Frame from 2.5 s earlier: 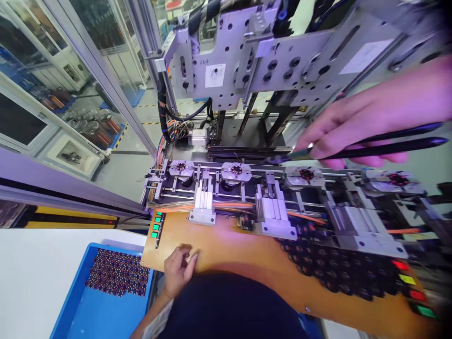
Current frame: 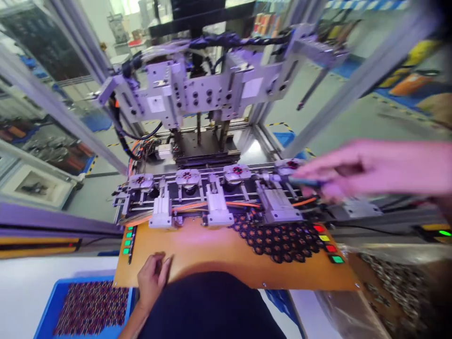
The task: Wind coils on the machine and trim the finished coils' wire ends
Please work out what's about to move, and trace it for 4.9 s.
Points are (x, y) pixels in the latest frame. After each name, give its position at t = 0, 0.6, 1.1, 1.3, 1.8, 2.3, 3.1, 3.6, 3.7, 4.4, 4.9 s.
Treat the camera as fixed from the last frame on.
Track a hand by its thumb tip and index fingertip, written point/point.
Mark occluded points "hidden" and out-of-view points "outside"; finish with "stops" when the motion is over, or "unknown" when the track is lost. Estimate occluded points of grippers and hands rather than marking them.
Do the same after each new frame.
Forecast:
black-handled wire cutters: (311, 182) (208, 253) (218, 249) stops
red wire-wound stator coil: (141, 180) (141, 180) (141, 180) (141, 180) (144, 184) (136, 180) (179, 250) (171, 247) stops
red wire-wound stator coil: (187, 175) (187, 175) (187, 175) (187, 175) (187, 178) (181, 175) (229, 231) (180, 247) stops
red wire-wound stator coil: (237, 170) (237, 170) (237, 170) (237, 170) (237, 170) (237, 170) (237, 170) (234, 171) (233, 170) (164, 272) (170, 256)
red wire-wound stator coil: (292, 165) (292, 165) (292, 165) (292, 165) (292, 165) (292, 165) (292, 165) (288, 165) (287, 164) (218, 270) (176, 256)
left hand: (169, 261)/(166, 258) (175, 269)/(173, 264) (123, 223)/(124, 217) (136, 196)/(135, 187) (142, 193)/(143, 188) (137, 194)/(135, 186) (173, 258)/(176, 249) (235, 181)/(237, 173) (235, 182)/(237, 174) (166, 276)/(172, 273) (186, 271)/(178, 248)
right hand: (286, 157)/(280, 180) (211, 256)/(217, 263) (218, 252)/(217, 245) (191, 197)/(188, 188) (186, 188)/(186, 184) (181, 186)/(183, 186) (232, 242)/(222, 235) (287, 173)/(289, 166) (286, 175)/(286, 167) (225, 269)/(220, 272) (230, 276)/(223, 267)

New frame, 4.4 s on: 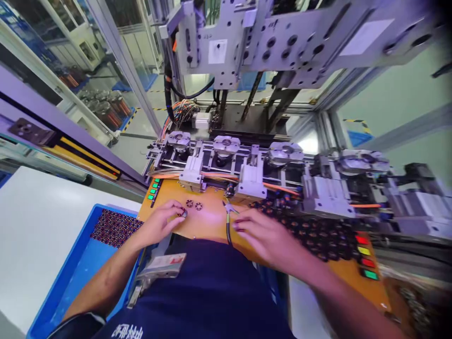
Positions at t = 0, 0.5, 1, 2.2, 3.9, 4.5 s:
red wire-wound stator coil: (235, 226) (192, 208) stops
black unwound stator core: hidden hidden (282, 228) (186, 152) (176, 136) (179, 133)
left hand: (186, 216)/(190, 216) (199, 223)/(196, 204) (199, 216)/(199, 200) (174, 210)/(171, 201) (181, 151)/(183, 135) (201, 218)/(205, 198)
right hand: (245, 226)/(238, 228) (242, 238)/(237, 229) (279, 237)/(275, 234) (189, 159)/(189, 161) unknown

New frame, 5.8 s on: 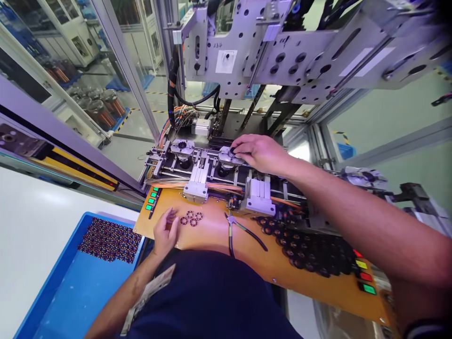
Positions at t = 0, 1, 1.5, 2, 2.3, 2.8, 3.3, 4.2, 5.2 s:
black unwound stator core: hidden hidden (320, 265) (286, 269) (260, 267) (286, 201) (297, 157) stops
left hand: (177, 218)/(173, 208) (227, 183)/(230, 165) (245, 181)/(251, 153) (269, 284)/(275, 258) (263, 282)/(271, 259) (224, 243)/(229, 227) (186, 224)/(187, 215) (282, 201)/(291, 185) (290, 301)/(298, 268)
right hand: (236, 154)/(230, 157) (332, 193)/(349, 171) (313, 272)/(307, 263) (296, 280)/(289, 276) (268, 279)/(265, 278) (290, 206)/(282, 206) (304, 160)/(293, 162) (422, 200)/(445, 175) (294, 284)/(301, 289)

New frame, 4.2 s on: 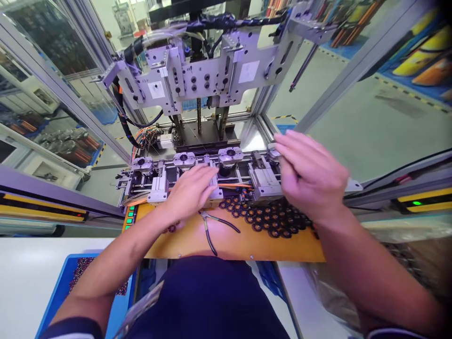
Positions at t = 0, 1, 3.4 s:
black unwound stator core: hidden (230, 246) (285, 141)
left hand: (215, 188)/(219, 174) (228, 263)/(229, 235) (160, 241)/(150, 230)
right hand: (280, 161)/(268, 144) (237, 251)/(231, 251) (300, 146)/(280, 145)

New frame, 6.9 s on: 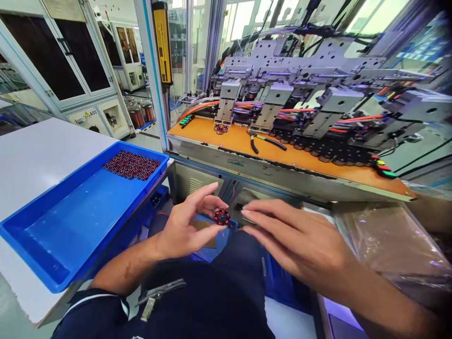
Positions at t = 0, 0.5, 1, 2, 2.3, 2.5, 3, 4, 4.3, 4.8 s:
red wire-wound stator coil: (222, 217) (227, 196) (230, 195) (234, 208) (232, 209) (230, 209) (234, 215) stops
left hand: (226, 229)/(219, 184) (227, 207)/(221, 169) (234, 205)/(226, 167) (235, 217)/(241, 197) (234, 217)/(237, 199) (232, 214)/(235, 197) (236, 224)/(238, 209) (237, 225)/(242, 204) (239, 233)/(244, 203) (236, 222)/(241, 207)
right hand: (253, 227)/(240, 218) (247, 226)/(242, 229) (242, 195)/(242, 207) (239, 197)/(245, 212) (243, 201)/(243, 218) (246, 203)/(252, 221) (232, 196)/(240, 207) (244, 207)/(244, 219) (244, 210)/(245, 223) (252, 216)/(247, 206)

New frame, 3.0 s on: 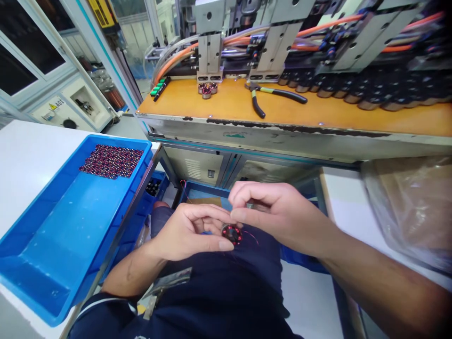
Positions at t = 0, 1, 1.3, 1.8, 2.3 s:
left hand: (234, 253)/(236, 224) (236, 264)/(241, 225) (240, 277)/(244, 226) (233, 266)/(240, 231) (236, 265)/(241, 228)
right hand: (223, 212)/(239, 222) (245, 232)/(246, 248) (245, 235)/(248, 253) (259, 244)/(249, 231) (255, 239)/(248, 242)

